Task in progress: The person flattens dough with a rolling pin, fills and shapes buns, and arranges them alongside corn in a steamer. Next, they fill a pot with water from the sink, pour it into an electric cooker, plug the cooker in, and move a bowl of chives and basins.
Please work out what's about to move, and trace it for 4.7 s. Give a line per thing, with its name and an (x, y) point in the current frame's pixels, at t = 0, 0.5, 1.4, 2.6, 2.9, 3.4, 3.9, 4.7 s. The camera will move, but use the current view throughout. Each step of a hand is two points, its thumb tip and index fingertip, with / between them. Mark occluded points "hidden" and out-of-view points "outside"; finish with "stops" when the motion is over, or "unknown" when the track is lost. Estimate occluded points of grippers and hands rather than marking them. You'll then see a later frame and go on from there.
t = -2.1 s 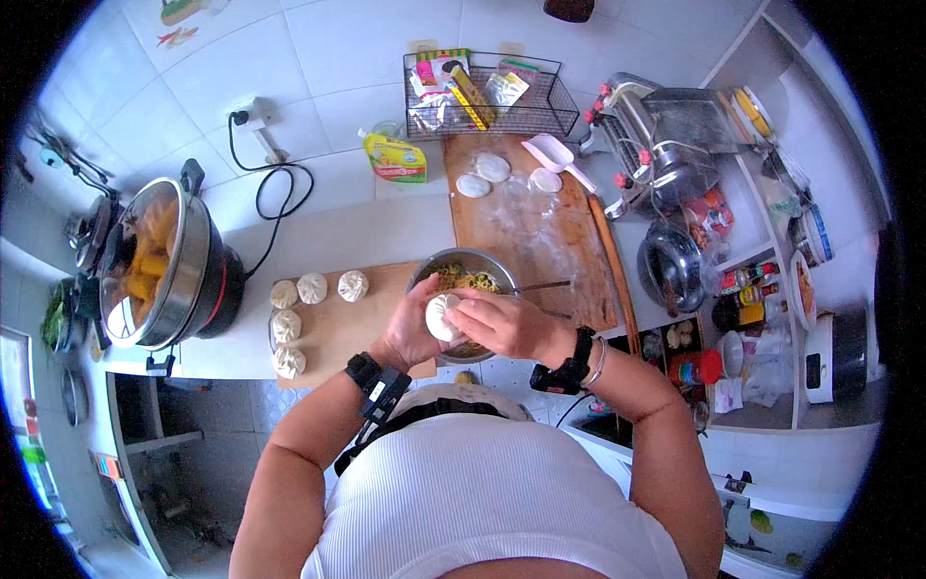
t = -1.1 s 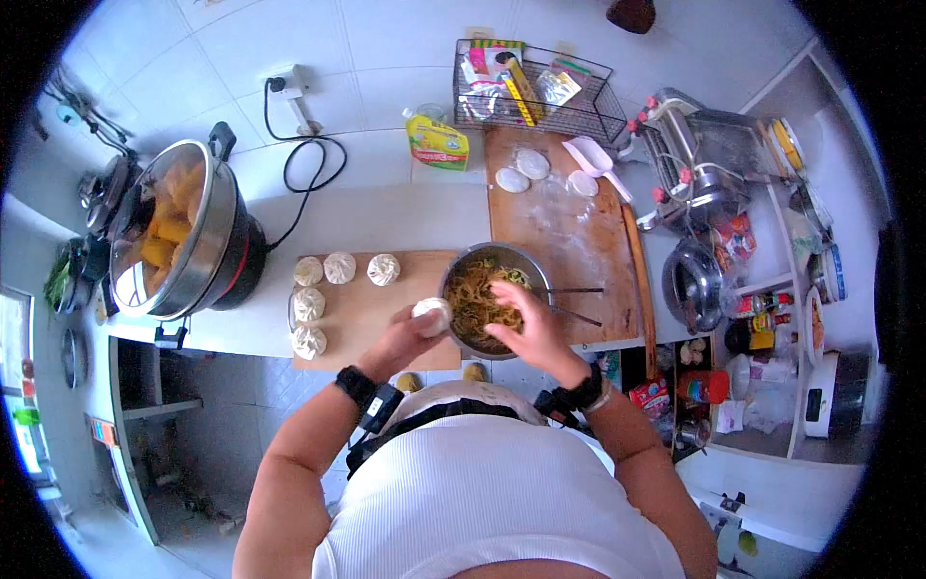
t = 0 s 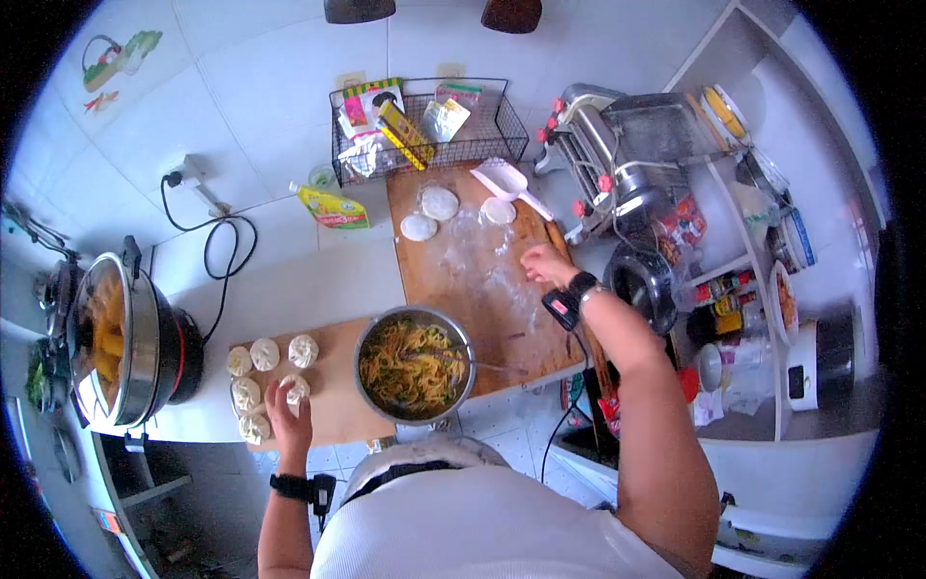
steel bowl of vegetable filling: (414, 365) (414, 365) (375, 288) (358, 265) stops
round dough wrapper: (498, 211) (491, 208) (527, 363) (506, 343) (494, 350) (493, 350) (485, 346) (484, 346)
left hand: (301, 402)/(290, 386) (345, 431)/(338, 422) (347, 317)/(356, 320) (503, 343)/(505, 340) (485, 346)/(489, 343) (485, 347)/(484, 345) (460, 346)/(460, 337) (450, 351)/(450, 346)
right hand: (520, 259)/(522, 263) (497, 211)/(506, 205) (535, 365)/(532, 358) (523, 327)/(519, 326) (529, 321)/(528, 333) (502, 340)/(506, 344) (491, 336)/(496, 339) (486, 337)/(484, 319)

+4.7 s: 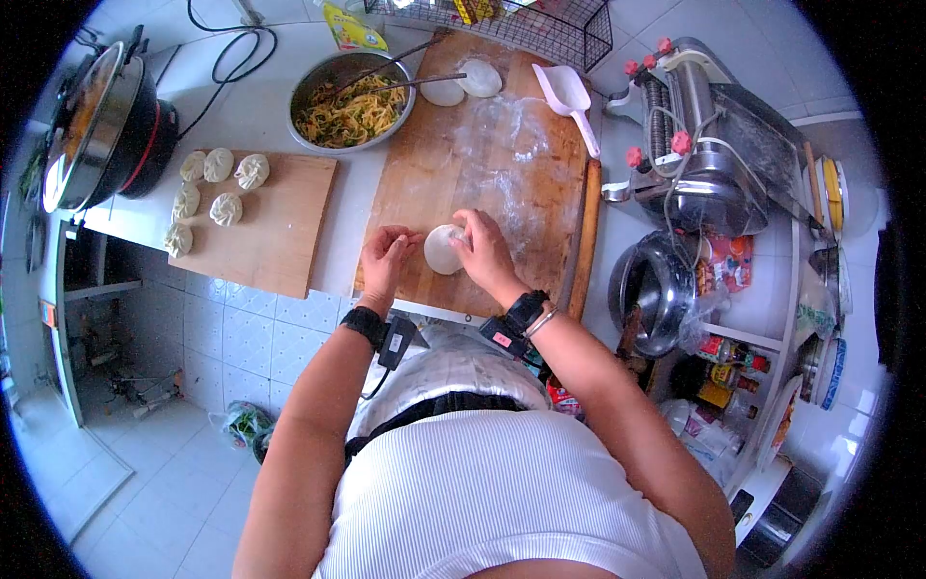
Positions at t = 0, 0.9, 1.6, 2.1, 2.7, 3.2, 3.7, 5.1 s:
round dough wrapper: (444, 249) (455, 253) (500, 231) (493, 249) (474, 245) (468, 244) (452, 243) (470, 243)
wooden rolling pin: (586, 240) (586, 240) (590, 243) (585, 244) (525, 297) (497, 245) (495, 241) (512, 287)
left hand: (403, 235)/(407, 230) (445, 251)/(437, 235) (508, 262)/(522, 225) (490, 247)/(498, 221) (471, 241)/(465, 227) (467, 227)/(465, 213) (453, 218)/(448, 208) (472, 233)/(468, 221)
right hand: (453, 241)/(460, 218) (522, 237)/(527, 246) (586, 282)/(601, 271) (571, 287)/(587, 280) (509, 305)/(505, 286) (506, 203)/(528, 190) (506, 199)/(521, 185) (509, 300)/(524, 275)

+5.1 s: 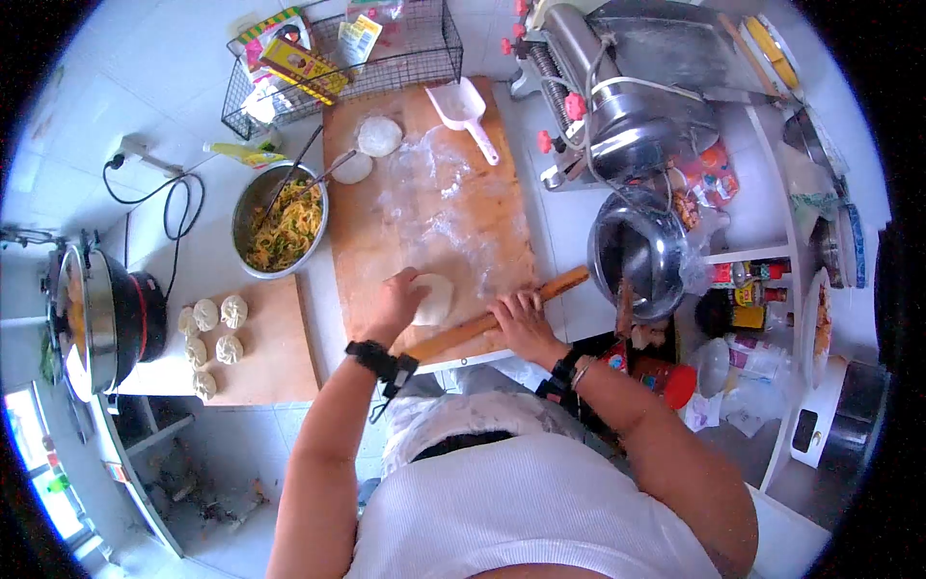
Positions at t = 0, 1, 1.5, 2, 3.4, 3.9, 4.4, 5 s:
round dough wrapper: (431, 298) (438, 262) (435, 278) (399, 208) (414, 290) (398, 301) (412, 276) (432, 300)
wooden rolling pin: (489, 318) (481, 315) (483, 314) (480, 315) (451, 278) (448, 285) (471, 308) (479, 313)
left hand: (428, 290)/(422, 279) (447, 293)/(461, 259) (430, 267)/(425, 255) (418, 230)/(403, 195) (406, 267)/(393, 269) (385, 282)/(372, 293) (400, 285)/(390, 286) (422, 292)/(416, 270)
right hand: (491, 332)/(494, 304) (485, 321)/(493, 299) (486, 321)/(493, 301) (486, 320)/(493, 298) (451, 233)/(459, 219) (449, 247)/(456, 228) (465, 296)/(475, 281) (477, 325)/(480, 305)

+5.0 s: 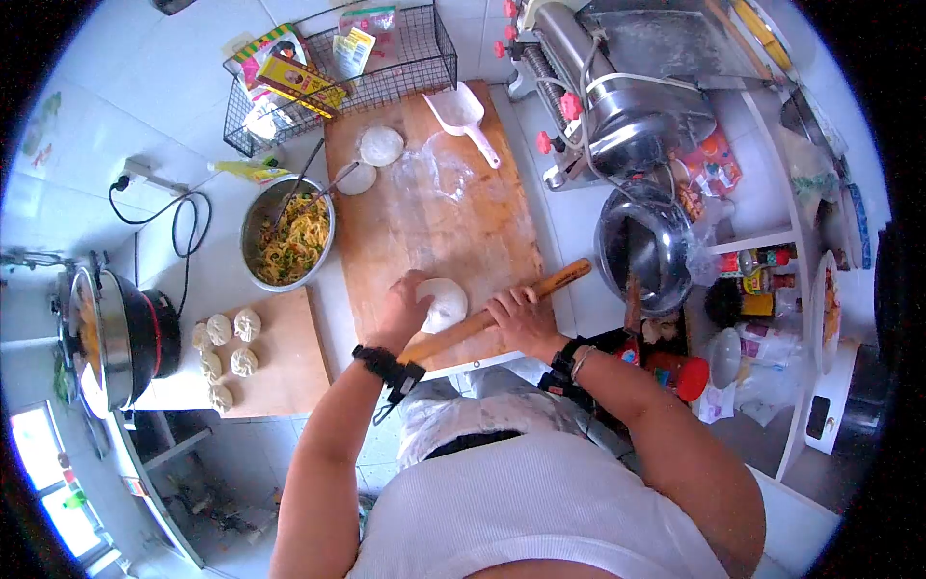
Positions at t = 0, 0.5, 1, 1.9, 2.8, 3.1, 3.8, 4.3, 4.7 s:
round dough wrapper: (441, 305) (431, 291) (435, 291) (415, 308) (415, 308) (415, 308) (415, 308) (424, 312) (351, 330)
wooden rolling pin: (489, 316) (449, 277) (483, 302) (439, 271) (461, 301) (439, 263) (485, 295) (558, 256) (547, 268)
left hand: (431, 297)/(425, 277) (391, 283)/(364, 255) (424, 277)/(418, 261) (373, 270)/(354, 246) (400, 349)/(373, 318) (368, 275)/(344, 257) (375, 316)/(359, 302) (419, 318)/(411, 296) (322, 342)/(341, 313)
right hand: (488, 328)/(489, 308) (450, 249)/(460, 235) (479, 320)/(477, 296) (437, 223)/(449, 208) (453, 311)/(456, 287) (420, 223)/(433, 205) (524, 333)/(528, 311) (566, 297)/(577, 283) (466, 288)/(460, 277)

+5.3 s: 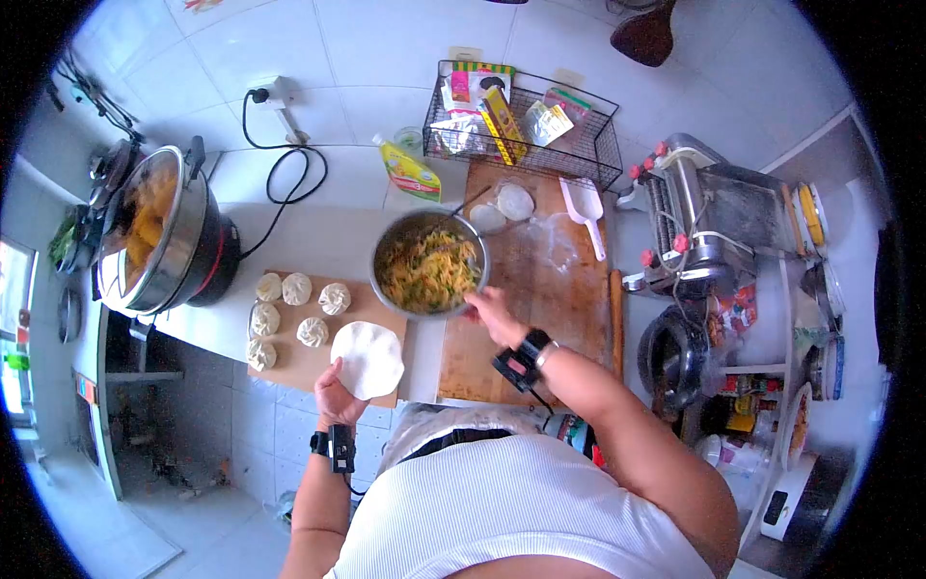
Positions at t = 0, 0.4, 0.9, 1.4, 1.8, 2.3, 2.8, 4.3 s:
steel bowl of vegetable filling: (430, 263) (464, 342) stops
round dough wrapper: (368, 359) (392, 369) (403, 431) (397, 372) stops
pair of dark chopsticks: (463, 214) (463, 214) (493, 336) (508, 369) (512, 393) (518, 391) (516, 382) (529, 354)
left hand: (337, 360)/(355, 339) (366, 367)/(384, 351) (371, 439)/(389, 410) (378, 360)/(396, 350) (379, 361)/(400, 353) stops
right hand: (465, 293)/(463, 298) (515, 369)/(511, 365) (497, 348)/(496, 347) (503, 375)/(507, 374) (503, 394)/(506, 393) (507, 394)/(512, 395) (502, 386)/(507, 387) (528, 352)/(520, 365)

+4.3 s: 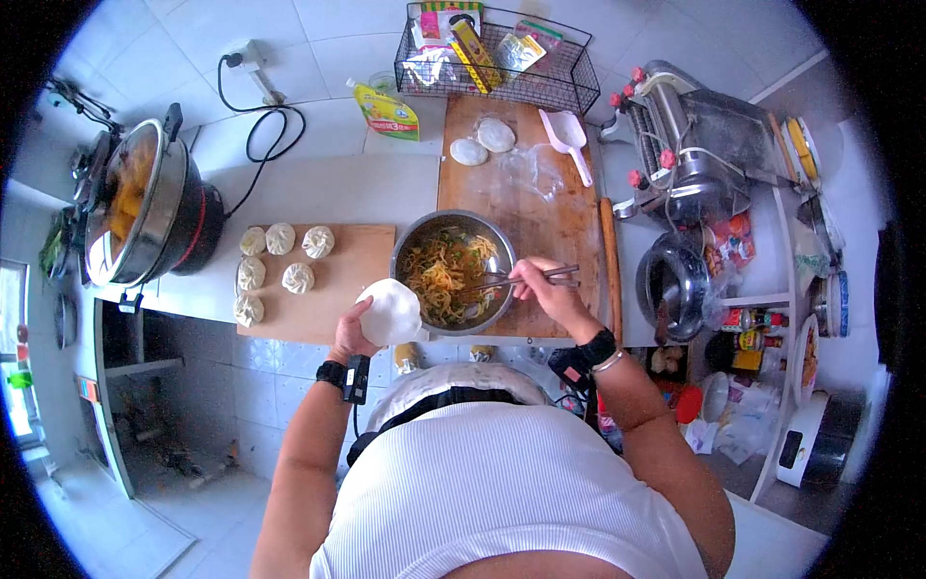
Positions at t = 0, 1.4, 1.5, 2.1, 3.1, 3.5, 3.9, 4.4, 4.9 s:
round dough wrapper: (389, 313) (377, 313) (377, 315) (384, 314) (391, 327) (426, 302) (439, 290) (431, 291) (396, 313)
pair of dark chopsticks: (521, 278) (500, 290) (508, 278) (474, 308) (505, 278) (530, 278) (530, 300) (525, 292) (496, 280)
left hand: (368, 296)/(390, 289) (349, 294)/(377, 287) (349, 295)/(377, 288) (359, 296)/(385, 292) (371, 306)/(391, 306) (401, 274)/(432, 275) (409, 264)/(445, 262) (398, 265)/(433, 265) (365, 287)/(405, 287)
right hand: (518, 267)/(511, 284) (508, 274)/(498, 285) (515, 260)/(501, 273) (455, 297)/(456, 296) (530, 265)/(516, 275) (562, 264)/(543, 276) (548, 292)/(536, 300) (547, 277)/(534, 293) (479, 265)/(480, 275)

